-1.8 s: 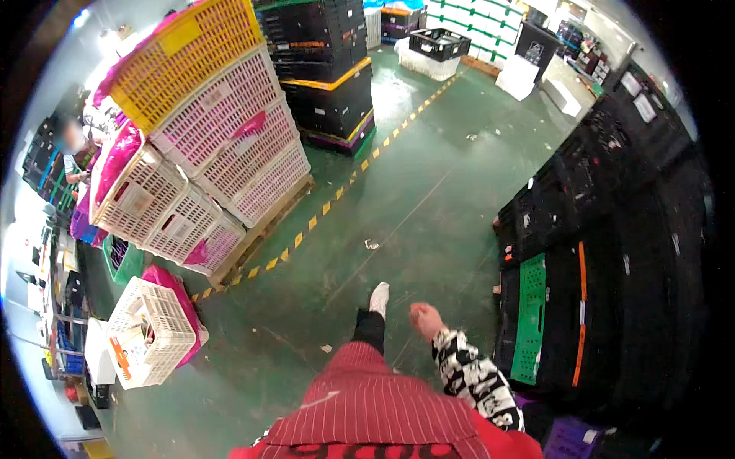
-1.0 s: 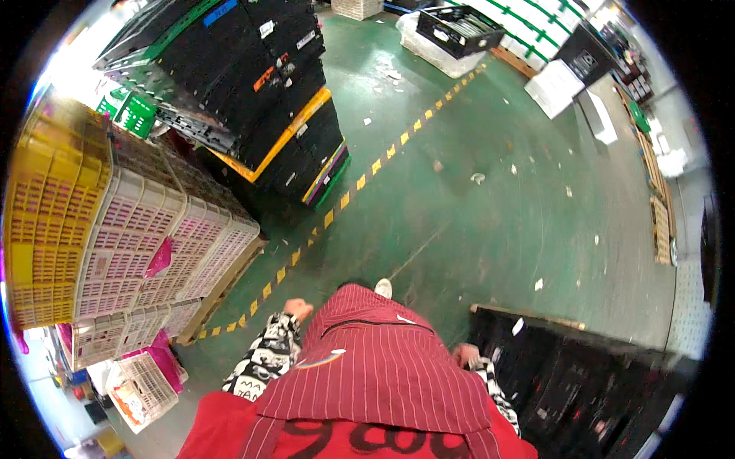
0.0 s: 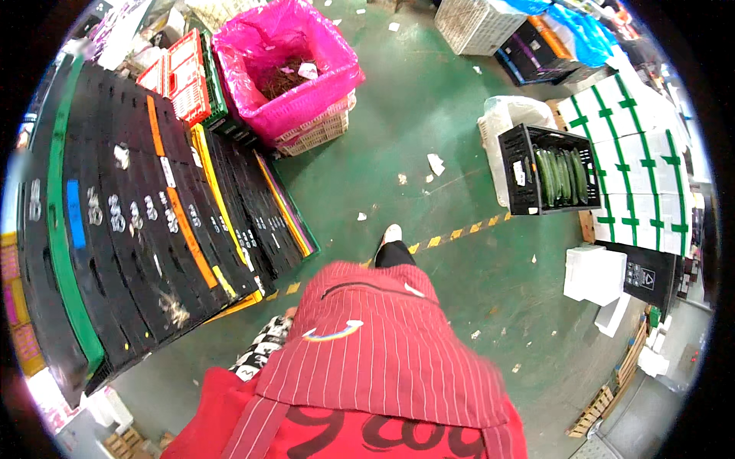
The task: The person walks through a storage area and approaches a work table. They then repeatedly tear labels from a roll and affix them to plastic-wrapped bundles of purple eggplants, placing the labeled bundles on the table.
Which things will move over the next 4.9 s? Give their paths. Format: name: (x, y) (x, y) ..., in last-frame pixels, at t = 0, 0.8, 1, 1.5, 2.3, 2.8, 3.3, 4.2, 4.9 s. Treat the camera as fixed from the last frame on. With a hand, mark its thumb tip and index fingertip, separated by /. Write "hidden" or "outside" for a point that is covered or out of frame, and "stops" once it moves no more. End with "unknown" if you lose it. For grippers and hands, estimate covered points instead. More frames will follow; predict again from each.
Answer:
red folding plastic crate: (176, 78) (176, 78) (176, 78) (176, 78) (176, 78) (176, 78) (171, 98) (184, 57) (164, 60)
left hand: (309, 305)/(310, 309) (369, 171)/(369, 176) (369, 114)/(368, 120) (385, 86)/(389, 91) (243, 25)/(243, 25) (195, 72)/(200, 71) (165, 114)/(190, 116) (197, 57)/(199, 75) (167, 79)/(169, 91)
right hand: (452, 349)/(455, 350) (482, 112)/(481, 114) (507, 112)/(506, 113) (415, 13)/(415, 14) outside outside outside (190, 30)/(193, 29) (185, 47)/(185, 55)

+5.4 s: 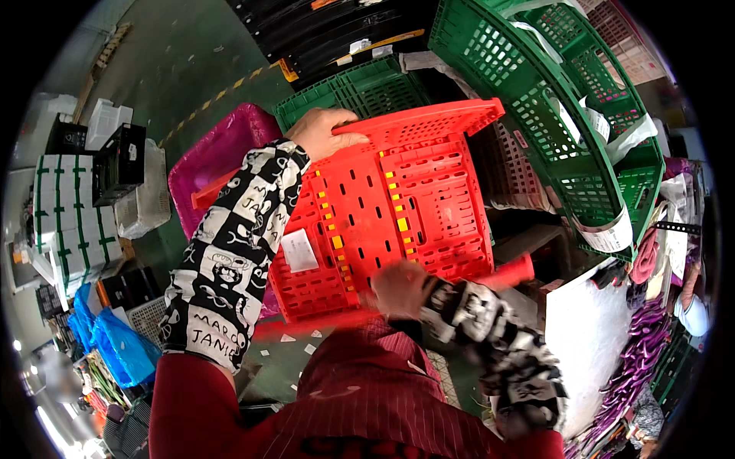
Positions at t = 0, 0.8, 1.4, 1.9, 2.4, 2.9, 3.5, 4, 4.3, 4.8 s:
red folding plastic crate: (367, 218) (377, 232) (365, 243) (391, 232) (381, 228) (380, 233) (379, 231) (387, 239) (384, 237) (381, 239)
white paper label: (299, 250) (299, 250) (299, 250) (299, 250) (299, 250) (299, 250) (303, 252) (331, 275) (327, 269) (337, 269)
left hand: (365, 140)/(354, 118) (269, 169)/(256, 147) (265, 168)/(252, 151) (340, 271)/(340, 250) (372, 288)/(356, 283) (358, 285)/(358, 286) (301, 239)/(291, 231) (327, 276)/(328, 273) (324, 262)/(329, 265) (328, 267)/(329, 263)
right hand: (367, 296)/(389, 296) (398, 243)/(412, 222) (494, 221)/(511, 197) (522, 203)/(538, 191) (532, 197)/(537, 189) (429, 263)/(428, 245) (346, 284)/(344, 280) (357, 268)/(362, 266) (350, 267)/(352, 266) (352, 276)/(348, 267)

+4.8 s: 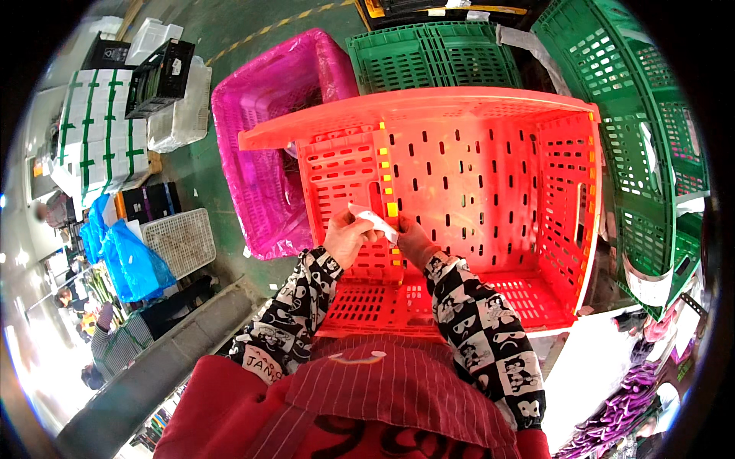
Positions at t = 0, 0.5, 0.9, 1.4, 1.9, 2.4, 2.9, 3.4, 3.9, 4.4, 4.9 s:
red folding plastic crate: (427, 204) (426, 206) (426, 206) (424, 204) (421, 205) (439, 188) (444, 197) (400, 210) (400, 210) (411, 205) (424, 199)
white paper label: (377, 224) (372, 204) (348, 204) (364, 221) (379, 194) (365, 254) (312, 247) (390, 291) (400, 313) (237, 126) (270, 70)
left hand: (371, 221)/(373, 216) (371, 208)/(369, 198) (367, 221)/(366, 212) (366, 245)/(356, 242) (312, 238)/(304, 243) (347, 251)/(344, 226) (317, 248)/(311, 245) (388, 279)/(392, 240) (358, 306)/(364, 293) (214, 122)/(205, 116) (231, 125)/(230, 138)
right hand: (388, 233)/(386, 223) (381, 238)/(378, 227) (374, 224)/(370, 198) (375, 202)/(374, 210) (408, 175)/(403, 181) (376, 239)/(382, 209) (526, 263)/(538, 258) (467, 305)/(475, 264) (443, 319)/(443, 301) (471, 316)/(470, 299) (510, 307)/(511, 290)

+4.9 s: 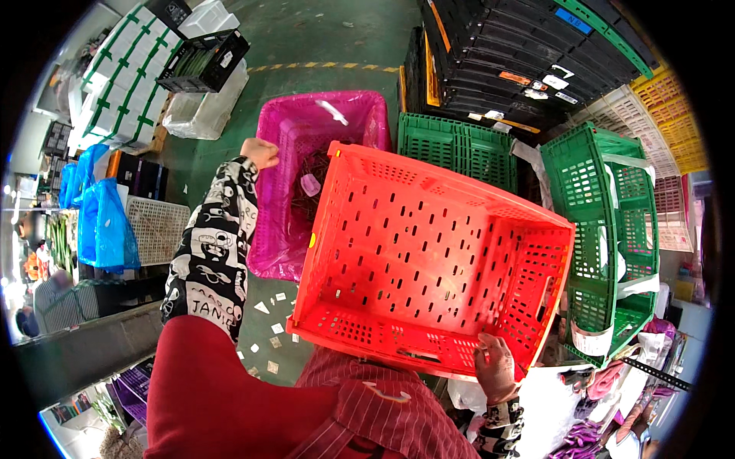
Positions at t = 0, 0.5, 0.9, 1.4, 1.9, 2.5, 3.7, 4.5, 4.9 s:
red folding plastic crate: (427, 259) (417, 264) (426, 265) (451, 277) (460, 274) (471, 282) (461, 272) (452, 241) (453, 244)
left hand: (281, 143)/(273, 154) (313, 215)/(322, 180) (319, 150)/(308, 142) (365, 153)/(355, 129) (501, 338)/(512, 332) (505, 337)/(515, 334) (329, 206)/(300, 173) (307, 191)/(294, 184) (361, 167)/(357, 166)
right hand: (480, 351)/(482, 337) (522, 313)/(526, 299) (469, 352)/(470, 338) (494, 377)/(501, 374) (490, 356)/(499, 351) (506, 356)/(509, 361) (524, 332)/(545, 330) (550, 274)/(562, 273) (471, 392)/(483, 389)

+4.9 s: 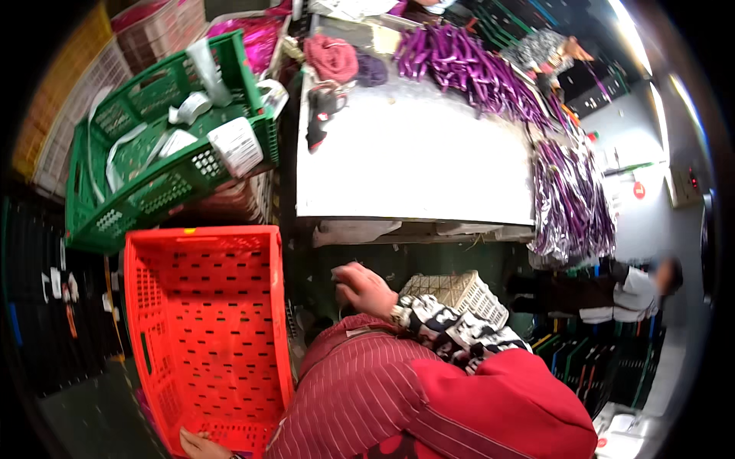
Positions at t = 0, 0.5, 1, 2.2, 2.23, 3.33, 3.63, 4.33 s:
red folding plastic crate: (209, 333) (192, 344) stops
left hand: (179, 432)/(182, 429) (251, 260)/(257, 248) (321, 254)/(328, 256) (508, 202)/(509, 198) (513, 202)/(515, 198) (524, 208)/(524, 201) (515, 213)/(515, 206) (489, 201)/(486, 189)
right hand: (338, 286)/(334, 270) (420, 305)/(418, 302) (447, 249)/(449, 250) (617, 205)/(616, 207) (616, 205)/(615, 207) (584, 205)/(584, 209) (591, 207)/(592, 211) (599, 194)/(599, 197)

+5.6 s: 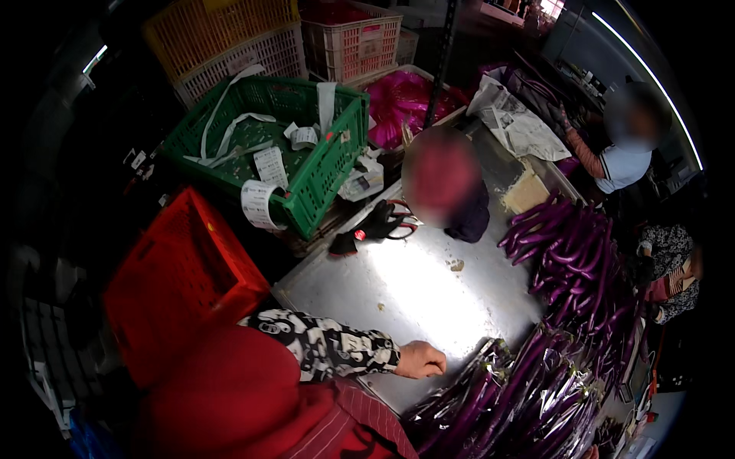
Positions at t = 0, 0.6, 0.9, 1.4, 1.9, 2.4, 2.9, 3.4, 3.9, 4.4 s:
strip of printed white labels: (260, 204) (267, 207) (272, 207) (261, 198) (229, 183) (190, 137) (269, 191) (381, 350) (391, 458) (371, 430)
left hand: (439, 372)/(440, 371) (259, 210)/(246, 207) (276, 217)/(264, 211) (254, 211)/(256, 216) (222, 188)/(220, 195) (179, 154)/(181, 144) (268, 223)/(266, 156) (330, 350)/(355, 347) outside (382, 425)/(381, 424)
right hand: (588, 450)/(591, 447) (372, 352)/(382, 339) (358, 325)/(366, 312) (339, 319)/(347, 307) (332, 320)/(339, 308) (231, 246)/(238, 233) (368, 233)/(372, 216) outside outside (342, 439)/(397, 440)

